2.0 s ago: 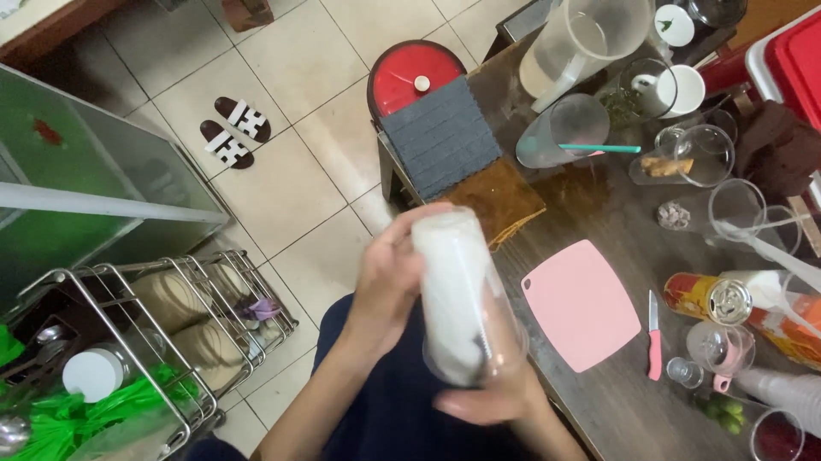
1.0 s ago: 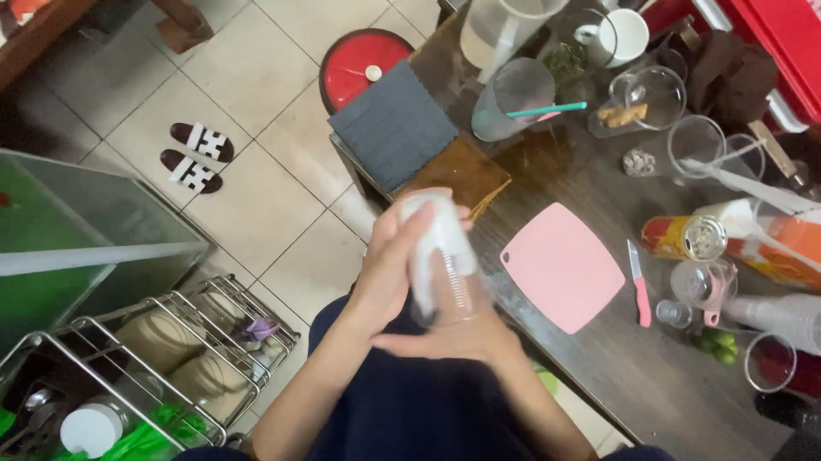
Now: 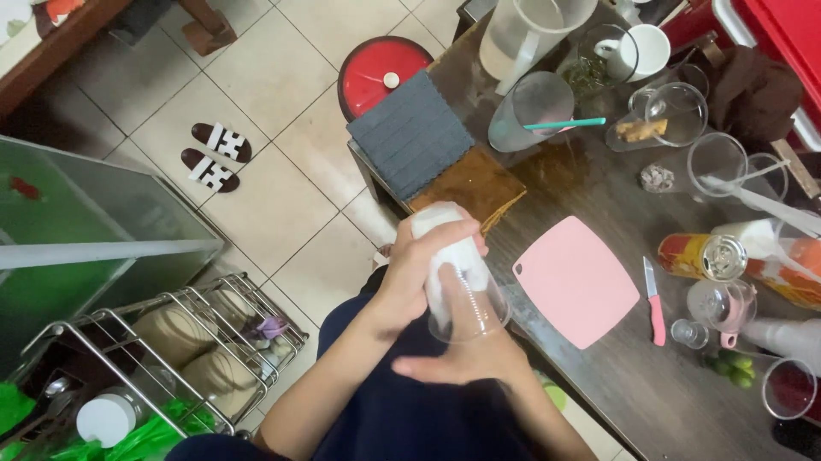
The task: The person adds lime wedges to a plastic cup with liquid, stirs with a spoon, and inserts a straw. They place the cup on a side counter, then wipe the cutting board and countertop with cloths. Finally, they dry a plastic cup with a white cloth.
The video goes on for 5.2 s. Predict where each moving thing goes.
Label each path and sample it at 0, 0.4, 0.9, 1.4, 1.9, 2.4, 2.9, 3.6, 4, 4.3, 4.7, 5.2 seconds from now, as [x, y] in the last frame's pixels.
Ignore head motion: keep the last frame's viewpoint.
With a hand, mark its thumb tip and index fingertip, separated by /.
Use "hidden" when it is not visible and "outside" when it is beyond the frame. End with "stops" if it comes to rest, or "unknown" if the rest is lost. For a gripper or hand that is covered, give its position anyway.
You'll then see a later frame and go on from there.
clear plastic cup: [458, 273] [451, 299] [443, 288] [458, 277] [440, 264] [406, 211] [416, 271] [393, 217] [432, 234] [440, 245] [448, 234] [430, 243]
white cloth: [449, 256] [453, 301] [432, 290] [446, 265] [443, 272] [503, 267] [433, 228] [469, 283] [432, 249] [433, 249] [450, 251] [426, 256]
left hand: [475, 226]/[471, 232] [407, 260]/[459, 250] [419, 235]/[459, 242] [398, 212]/[464, 204] [413, 200]/[444, 203] [352, 135]/[397, 147] [359, 198]/[416, 166] [361, 154]/[353, 169] [440, 186]/[406, 183] [432, 197]/[457, 176] [414, 193]/[411, 183] [446, 219]/[449, 182]
right hand: [399, 368]/[433, 257] [573, 324]/[477, 265] [448, 370]/[456, 274] [393, 364]/[445, 248] [533, 262]/[447, 236] [525, 274]/[551, 244] [413, 260]/[426, 228] [468, 266]/[469, 250] [411, 286]/[435, 228] [410, 311]/[433, 227] [445, 300]/[456, 223] [413, 313]/[431, 229]

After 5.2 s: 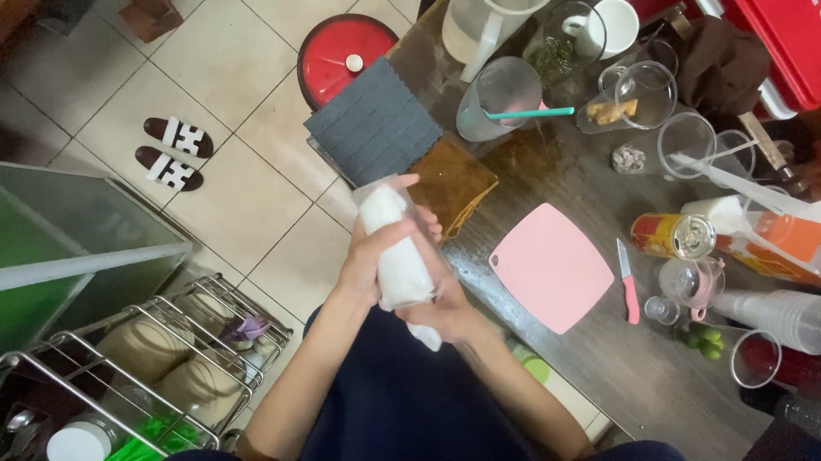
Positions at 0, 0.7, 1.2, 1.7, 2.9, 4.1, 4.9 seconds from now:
clear plastic cup: [402, 245] [416, 241] [423, 265] [413, 263] [404, 274] [420, 272] [435, 252]
white cloth: [399, 256] [396, 216] [414, 270] [385, 233] [397, 283] [398, 265] [430, 261]
left hand: [414, 222]/[417, 178] [463, 245]/[414, 197] [441, 300]/[443, 206] [439, 253]/[403, 188] [386, 230]/[415, 209] [450, 268]/[407, 173] [471, 244]/[438, 216]
right hand: [389, 316]/[403, 227] [394, 307]/[387, 249] [383, 298]/[376, 247] [397, 304]/[381, 273] [389, 333]/[388, 242] [402, 304]/[395, 243] [421, 318]/[419, 286]

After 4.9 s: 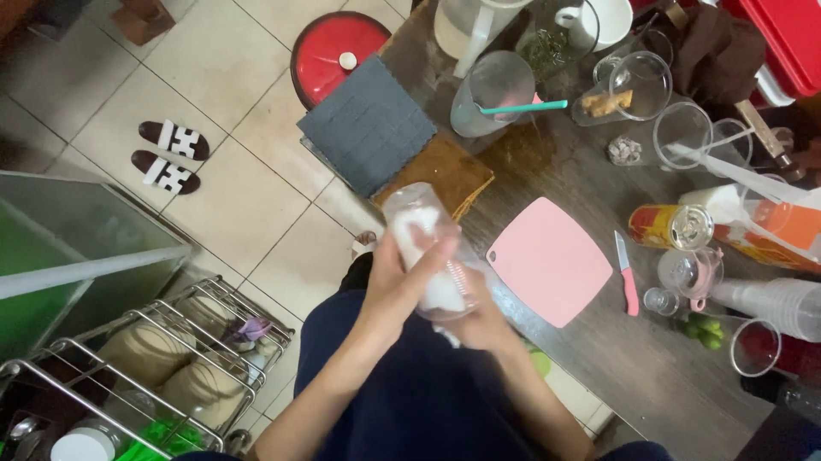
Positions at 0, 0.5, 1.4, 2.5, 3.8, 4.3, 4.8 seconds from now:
clear plastic cup: [431, 251] [377, 242] [390, 254] [397, 265] [397, 258] [420, 270] [417, 286]
white cloth: [427, 260] [507, 264] [434, 245] [400, 298] [382, 259] [417, 280] [414, 287]
left hand: [466, 242]/[433, 214] [417, 262]/[386, 184] [413, 284]/[369, 173] [391, 277]/[405, 187] [420, 255]/[408, 210] [384, 278]/[437, 209] [434, 292]/[432, 220]
right hand: [419, 317]/[416, 285] [493, 319]/[489, 231] [465, 306]/[422, 255] [387, 353]/[385, 241] [385, 308]/[375, 249] [397, 313]/[405, 234] [384, 307]/[398, 242]

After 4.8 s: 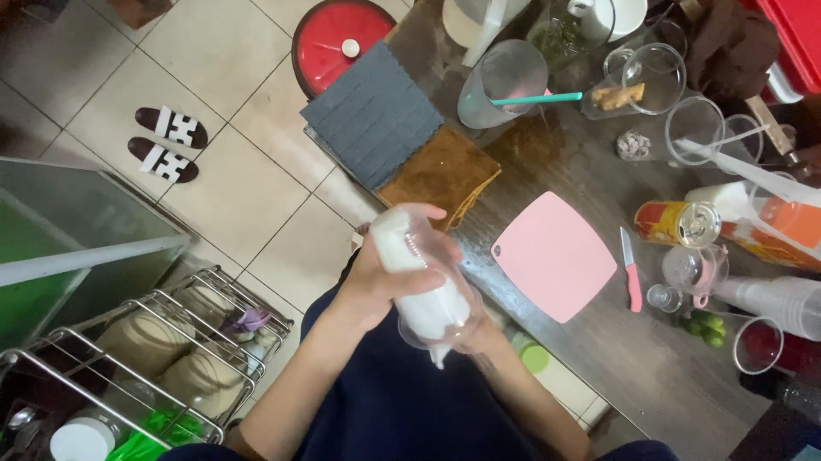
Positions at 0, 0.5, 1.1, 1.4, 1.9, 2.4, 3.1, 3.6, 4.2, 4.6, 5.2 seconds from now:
clear plastic cup: [425, 278] [342, 248] [326, 214] [312, 111] [277, 92] [255, 141] [443, 226] [590, 188] [574, 147] stops
white cloth: [421, 279] [449, 228] [401, 204] [384, 123] [385, 91] [365, 106] [369, 112] stops
left hand: [445, 285]/[442, 210] [337, 222]/[374, 216] [336, 190]/[352, 171] [323, 77]/[329, 66] [303, 69]/[310, 56] [259, 116]/[285, 110] [387, 175]/[419, 126] [450, 222]/[450, 198] [452, 248]/[455, 228] [455, 249]/[456, 241] [433, 235]/[454, 201]
right hand: [391, 299]/[404, 233] [452, 224]/[451, 209] [434, 185]/[426, 181] [415, 123]/[419, 118] [385, 90]/[395, 85] [388, 170]/[345, 142] [472, 249]/[469, 233] [596, 219]/[621, 181] [588, 169]/[591, 136] [642, 151]/[631, 139] [601, 246]/[605, 241]

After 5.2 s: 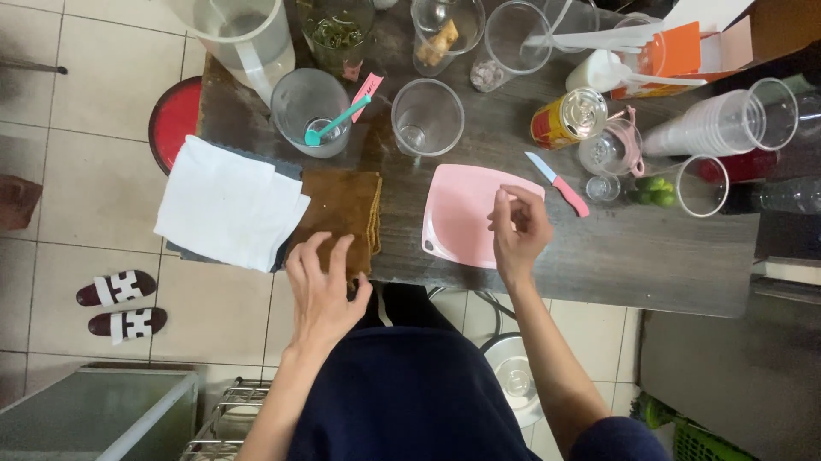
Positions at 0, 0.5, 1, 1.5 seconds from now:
left hand: [356, 275]/[350, 237] [358, 261]/[348, 241] [396, 275]/[394, 247] [431, 273]/[440, 250]
right hand: [504, 192]/[505, 185] [518, 211]/[518, 205] [548, 198]/[554, 190] [545, 138]/[545, 134]

